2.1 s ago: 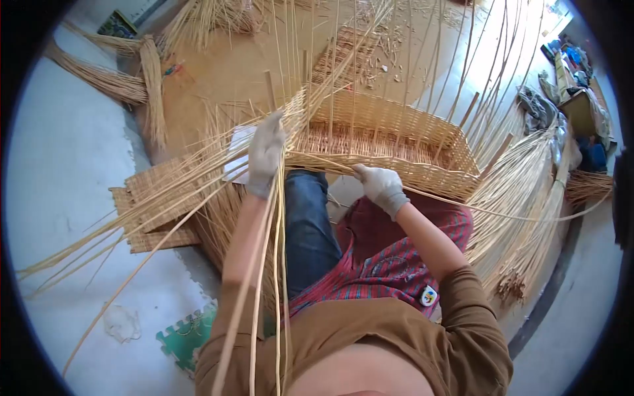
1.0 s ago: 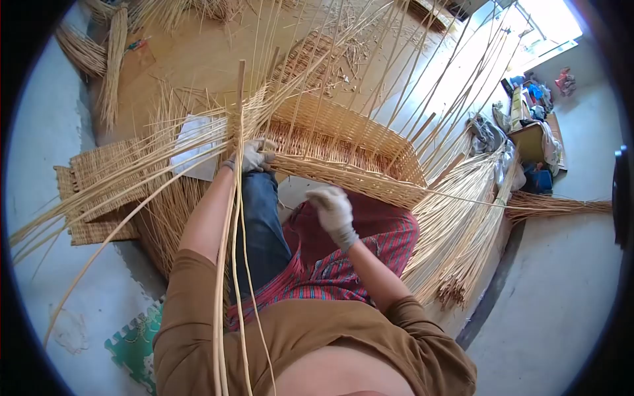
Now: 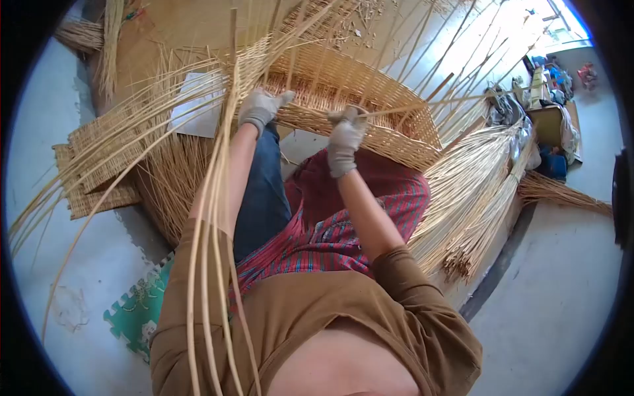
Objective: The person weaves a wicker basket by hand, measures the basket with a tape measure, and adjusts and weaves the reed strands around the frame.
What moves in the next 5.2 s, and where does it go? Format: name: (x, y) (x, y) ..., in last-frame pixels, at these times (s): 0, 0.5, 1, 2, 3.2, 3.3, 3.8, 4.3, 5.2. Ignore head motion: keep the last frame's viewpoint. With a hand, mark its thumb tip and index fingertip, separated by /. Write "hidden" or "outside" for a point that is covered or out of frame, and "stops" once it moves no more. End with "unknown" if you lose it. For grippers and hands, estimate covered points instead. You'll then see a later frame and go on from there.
rectangular wicker basket: (337, 101) (347, 99) (345, 98) (357, 104) (401, 122) (409, 121) (410, 121) (420, 129) (407, 123)
long thin reed strand: (416, 106) (450, 140) (457, 139) (451, 147) (498, 191) (479, 183) (474, 163) (490, 163) (400, 139)
left hand: (294, 97)/(270, 105) (313, 100)/(311, 97) (324, 101)/(316, 99) (374, 112)/(361, 112) (419, 118)/(411, 108) (431, 133)/(428, 123) (432, 144)/(433, 132) (422, 159)/(435, 153) (411, 139)/(414, 131)
right hand: (349, 106)/(346, 104) (382, 118)/(385, 121) (401, 123)/(398, 118) (418, 136)/(413, 132) (457, 158)/(457, 157) (457, 164)/(458, 165) (464, 147)/(459, 142) (461, 151)/(455, 147) (446, 147)/(446, 140)

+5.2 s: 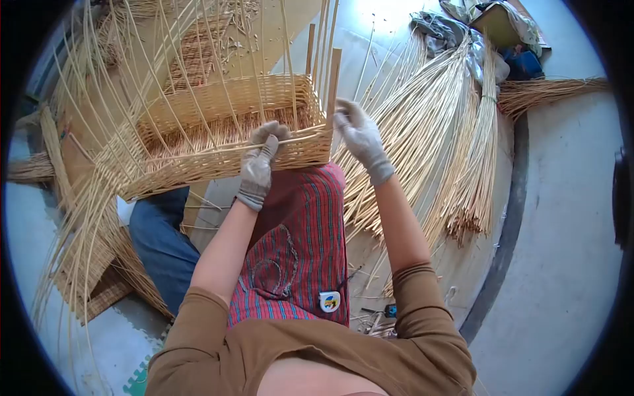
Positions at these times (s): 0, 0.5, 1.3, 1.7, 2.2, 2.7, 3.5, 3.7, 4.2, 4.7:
rectangular wicker basket: (226, 133) (229, 133) (208, 132) (211, 143) (176, 158) (140, 191) (102, 201) (119, 188) (180, 161) (127, 177)
long pale reed strand: (70, 287) (70, 287) (70, 287) (70, 287) (70, 287) (86, 320) (83, 304) (137, 327) (110, 332) (123, 347)
left hand: (273, 137)/(274, 124) (274, 143)/(277, 133) (351, 71)/(332, 53) (320, 115)/(321, 100) (115, 257)/(115, 249) (106, 229)/(108, 229) (137, 204)/(133, 193) (136, 203)/(131, 192) (131, 203)/(125, 190) (99, 220)/(86, 193)
right hand: (337, 115)/(335, 105) (360, 114)/(363, 105) (324, 119)/(331, 115) (326, 112)/(331, 109) (266, 160)/(264, 149) (139, 265)/(136, 257) (69, 242)/(74, 240) (95, 252)/(104, 242) (113, 245)/(119, 239) (122, 311)/(121, 292)

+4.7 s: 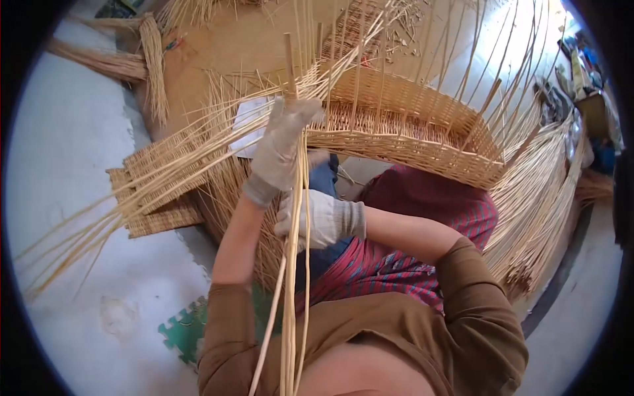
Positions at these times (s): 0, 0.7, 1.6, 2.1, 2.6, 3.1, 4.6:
rectangular wicker basket: (396, 127) (411, 119) (394, 128) (397, 128) (402, 128) (398, 130) (402, 126)
long pale reed strand: (275, 302) (257, 242) (268, 264) stops
long thin reed strand: hidden (385, 89) (374, 90) (418, 95) (465, 136) (484, 157) (469, 153)
left hand: (318, 145)/(314, 107) (302, 136)/(286, 113) (324, 135)/(304, 118) (318, 125)/(309, 124) (305, 130)/(305, 124) (304, 134)/(297, 124) (371, 123)/(366, 122)
right hand: (286, 256)/(287, 233) (383, 118)/(374, 120) (358, 122)/(356, 111) (400, 125)/(399, 122) (331, 86)/(317, 101) (323, 81)/(313, 94) (431, 161)/(430, 155)

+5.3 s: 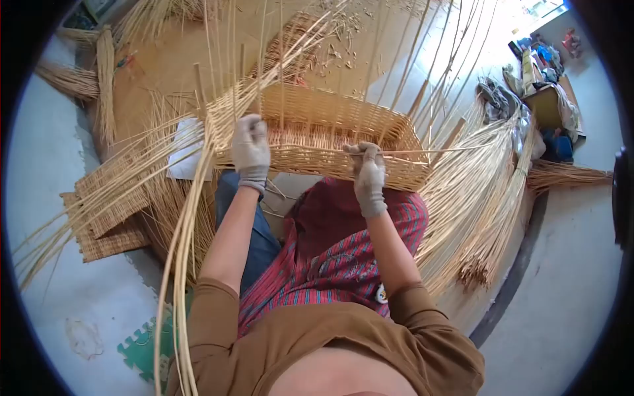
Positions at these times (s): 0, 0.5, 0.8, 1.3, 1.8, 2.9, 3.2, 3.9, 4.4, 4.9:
long thin reed strand: (406, 151) (436, 159) (336, 73) (452, 182) (468, 164) (464, 173) stops
long thin reed strand: hidden hidden hidden hidden hidden hidden hidden (248, 85) (278, 125) (379, 143)
left hand: (272, 124)/(266, 118) (313, 139)/(312, 141) (313, 136)/(310, 142) (351, 153)/(352, 145) (371, 145)/(363, 137) (304, 170)/(304, 154) (220, 163)/(211, 148) (221, 164)/(217, 147) (215, 151)/(217, 165) (245, 136)/(243, 136)
right hand: (373, 147)/(362, 147) (380, 146)/(383, 147) (328, 77)/(324, 46) (407, 166)/(407, 161) (424, 156)/(423, 152) (406, 168)/(418, 147) (258, 150)/(265, 132) (233, 91)/(243, 92) (274, 121)/(263, 120) (306, 144)/(297, 149)

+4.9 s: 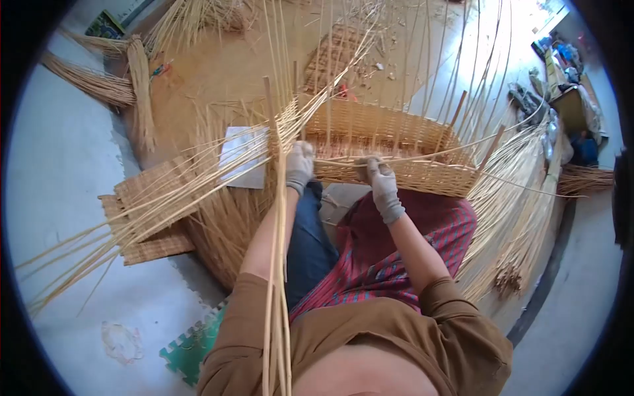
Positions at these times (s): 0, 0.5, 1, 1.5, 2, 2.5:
long thin reed strand: (436, 154) (317, 78) (299, 93) (405, 267) (442, 158) (364, 52)
left hand: (309, 146)/(306, 146) (318, 149)/(312, 154) (319, 150)/(308, 152) (327, 142)/(306, 150) (351, 151)/(351, 144) (353, 146)/(352, 149)
right hand: (373, 155)/(363, 160) (319, 108)/(316, 79) (363, 110)/(374, 96) (346, 196)/(346, 192) (409, 153)/(415, 151) (377, 90)/(386, 60)

